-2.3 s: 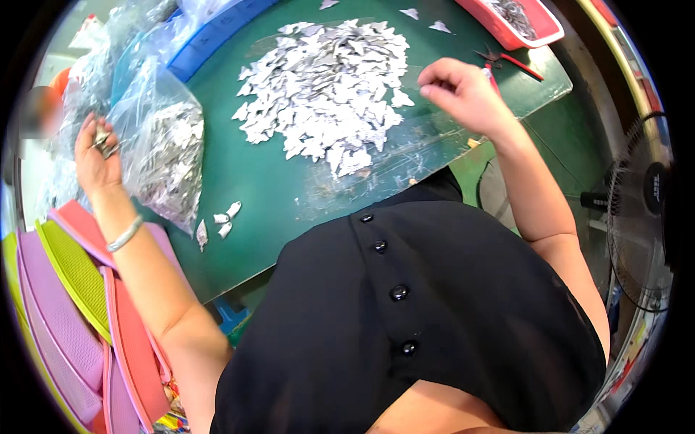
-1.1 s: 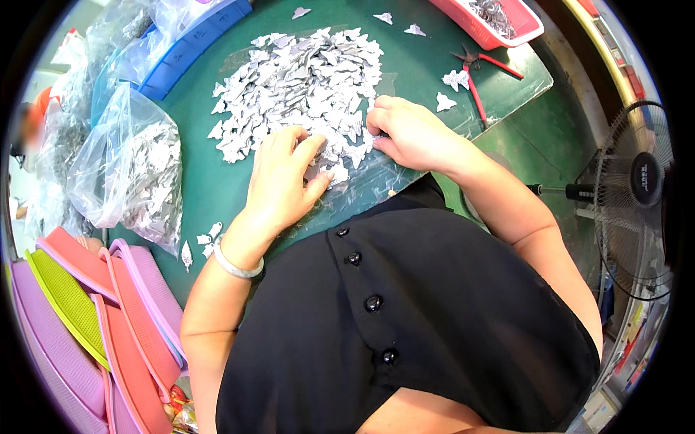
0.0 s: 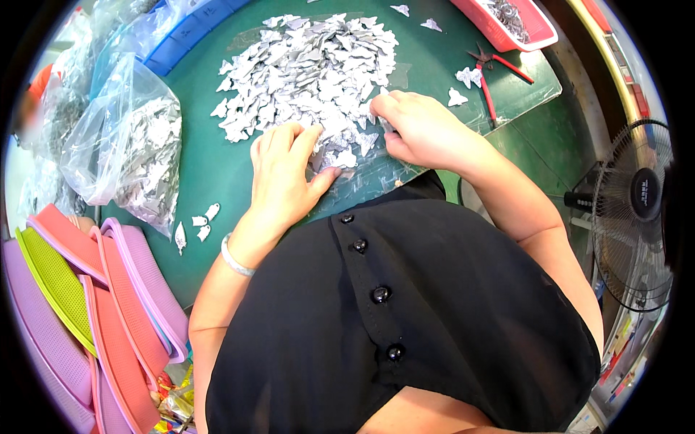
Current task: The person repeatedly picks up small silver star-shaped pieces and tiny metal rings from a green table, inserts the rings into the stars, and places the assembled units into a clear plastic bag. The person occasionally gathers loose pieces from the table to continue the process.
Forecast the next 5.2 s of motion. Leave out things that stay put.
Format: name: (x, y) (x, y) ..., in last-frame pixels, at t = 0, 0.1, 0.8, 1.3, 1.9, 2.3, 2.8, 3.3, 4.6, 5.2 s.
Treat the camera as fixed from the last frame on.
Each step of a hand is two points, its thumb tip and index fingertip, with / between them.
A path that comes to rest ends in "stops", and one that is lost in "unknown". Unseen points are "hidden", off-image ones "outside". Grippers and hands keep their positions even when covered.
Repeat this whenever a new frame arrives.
silver star-shaped piece: hidden hidden hidden (383, 55) (380, 74) (379, 75) (371, 86) (379, 110) hidden (381, 119)
handful of silver metal pieces: hidden hidden hidden hidden hidden hidden (285, 144) (269, 147) hidden (286, 161)
left hand: (330, 172)/(320, 130) (330, 172)/(319, 132) (305, 160)/(302, 136) (300, 165)/(292, 134) (299, 165)/(286, 141) (300, 167)/(286, 144) (300, 155)/(285, 133) (277, 149)/(275, 141) (297, 140)/(294, 125) (299, 127)/(310, 124)
right hand: (394, 131)/(385, 113) (396, 127)/(386, 110) outside (390, 54)/(388, 44) (395, 61)/(384, 67) (397, 59)/(383, 69) (390, 67)/(374, 80) (358, 128)/(354, 118) (342, 128)/(336, 112) (353, 97)/(350, 106)

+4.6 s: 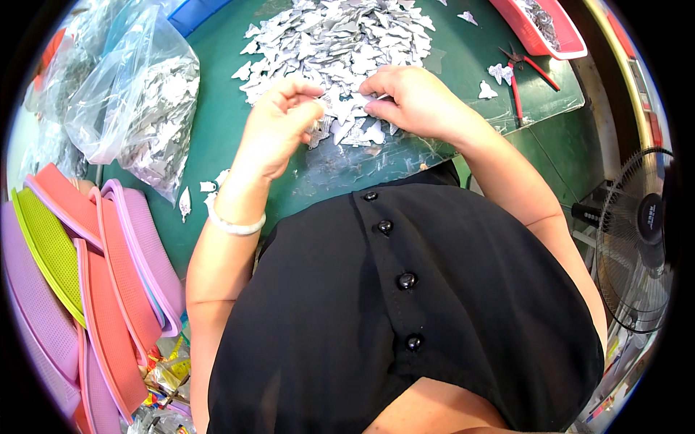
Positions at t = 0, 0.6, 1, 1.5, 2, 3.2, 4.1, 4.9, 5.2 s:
silver star-shaped piece: hidden (414, 99) (423, 88) hidden hidden (420, 78) hidden hidden hidden
handful of silver metal pieces: hidden (310, 130) (301, 115) hidden hidden (295, 134) hidden (312, 132) (328, 130)
left hand: (324, 109)/(322, 94) (329, 96)/(339, 95) (289, 89)/(320, 85) (334, 115)/(326, 105) (339, 119)/(333, 107) (284, 104)/(295, 112) (332, 141)/(330, 128) (306, 95)/(329, 101) (293, 73)/(334, 71)
right hand: (372, 104)/(366, 87) (389, 73)/(383, 82) (424, 48)/(393, 52) (365, 110)/(367, 96) (379, 92)/(377, 90) (419, 53)/(396, 53) (365, 107)/(369, 103) (371, 80)/(371, 91) (318, 105)/(310, 94)

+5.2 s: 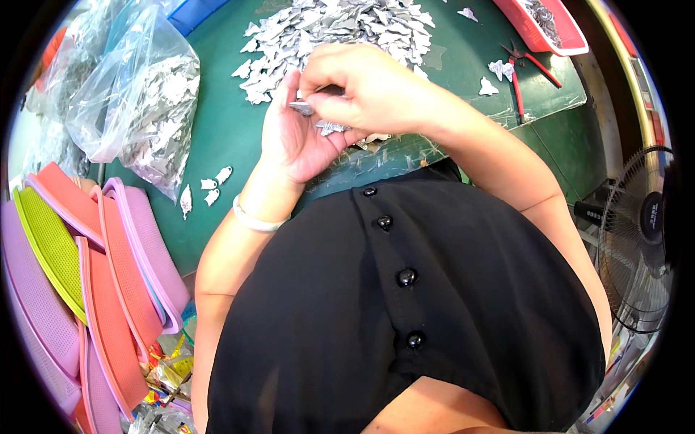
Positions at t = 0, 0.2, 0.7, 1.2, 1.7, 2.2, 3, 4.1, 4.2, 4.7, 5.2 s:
handful of silver metal pieces: (328, 127) (307, 111) (82, 149) (80, 99) hidden hidden hidden hidden hidden hidden hidden
handful of silver metal pieces: hidden hidden hidden hidden hidden (445, 87) hidden (380, 110) (386, 106) (421, 85) (399, 108)
left hand: (293, 70)/(334, 68) (276, 79)/(301, 68) (75, 137)/(72, 117) (92, 93)/(91, 84) (209, 62)/(210, 46) (360, 146)/(349, 130) (334, 116)/(337, 109) (339, 119)/(349, 109) (352, 120)/(356, 110) (374, 121)/(365, 115) (376, 118)/(361, 111)
right hand: (318, 101)/(309, 91) (311, 102)/(287, 86) (387, 146)/(385, 129) (395, 111)/(387, 100) (405, 98)/(396, 94) (457, 66)/(442, 55) (401, 132)/(405, 110) (381, 117)/(376, 101) (385, 113)/(385, 100) (402, 91)/(408, 92) (399, 114)/(392, 100)

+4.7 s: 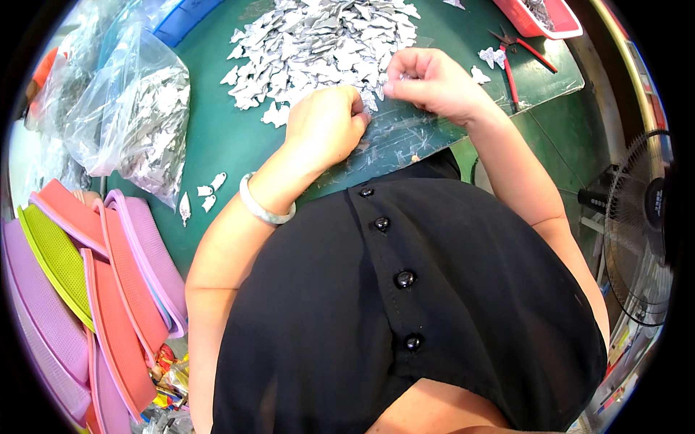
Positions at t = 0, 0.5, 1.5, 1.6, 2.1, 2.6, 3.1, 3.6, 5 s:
handful of silver metal pieces: (406, 78) (387, 103) (382, 110) (382, 109) (402, 104) (376, 102) (349, 101) (276, 131) hidden
left hand: (362, 118)/(354, 112) (365, 115)/(349, 109) (297, 140)/(283, 129) (306, 137)/(290, 126) (273, 133)/(264, 138) (299, 150)/(297, 132) (289, 147)/(274, 151) (250, 99)/(274, 84) (131, 97)/(135, 90)
right hand: (387, 86)/(394, 86) (388, 109)/(380, 96) (387, 120)/(385, 100) (388, 121)/(386, 100) (386, 123)/(381, 110) (335, 110)/(325, 90) (337, 123)/(331, 103) (265, 143)/(251, 132) (338, 44)/(313, 16)

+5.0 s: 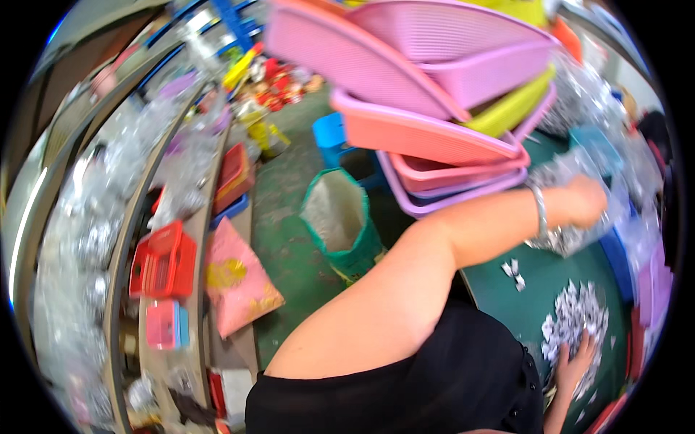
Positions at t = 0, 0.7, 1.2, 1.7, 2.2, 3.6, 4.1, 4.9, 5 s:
left hand: (585, 214)/(585, 215) (551, 310)/(554, 308) (536, 309)/(544, 305) (554, 326)/(563, 314) (554, 324)/(555, 319) (564, 321)/(565, 317) (561, 334)/(568, 325) (570, 331)/(569, 328) (575, 325)/(574, 322)
right hand: (568, 349)/(588, 331) (569, 343)/(578, 328) (565, 352)/(571, 344) (573, 365)/(578, 356) (565, 349)/(573, 340) (569, 344)/(574, 334) (602, 368)/(604, 371) (568, 359)/(573, 360) (569, 359)/(572, 361)

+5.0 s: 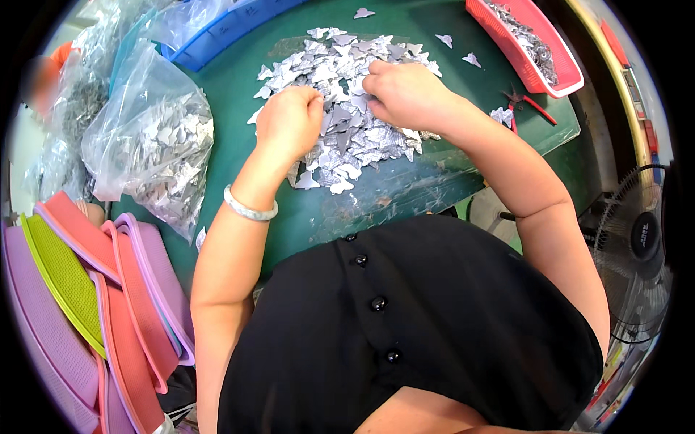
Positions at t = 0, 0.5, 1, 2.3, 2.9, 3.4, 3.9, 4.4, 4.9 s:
handful of silver metal pieces: hidden (311, 102) (298, 108) hidden hidden (325, 102) (302, 112) (285, 118) hidden
handful of silver metal pieces: hidden (380, 86) (411, 67) hidden (385, 84) (399, 79) (395, 70) (391, 61) (386, 51)
left hand: (319, 101)/(317, 99) (318, 98)/(321, 103) (288, 85)/(305, 80) (331, 107)/(329, 104) (337, 124)/(325, 112) (331, 102)/(328, 101) (308, 98)/(308, 91) (285, 91)/(289, 100) (341, 108)/(328, 102)
right hand: (374, 104)/(379, 94) (376, 86)/(374, 86) (409, 48)/(396, 48) (376, 106)/(378, 100) (382, 78)/(379, 82) (370, 67)/(366, 66) (367, 88)/(365, 80) (366, 86)/(368, 78) (392, 40)/(378, 36)

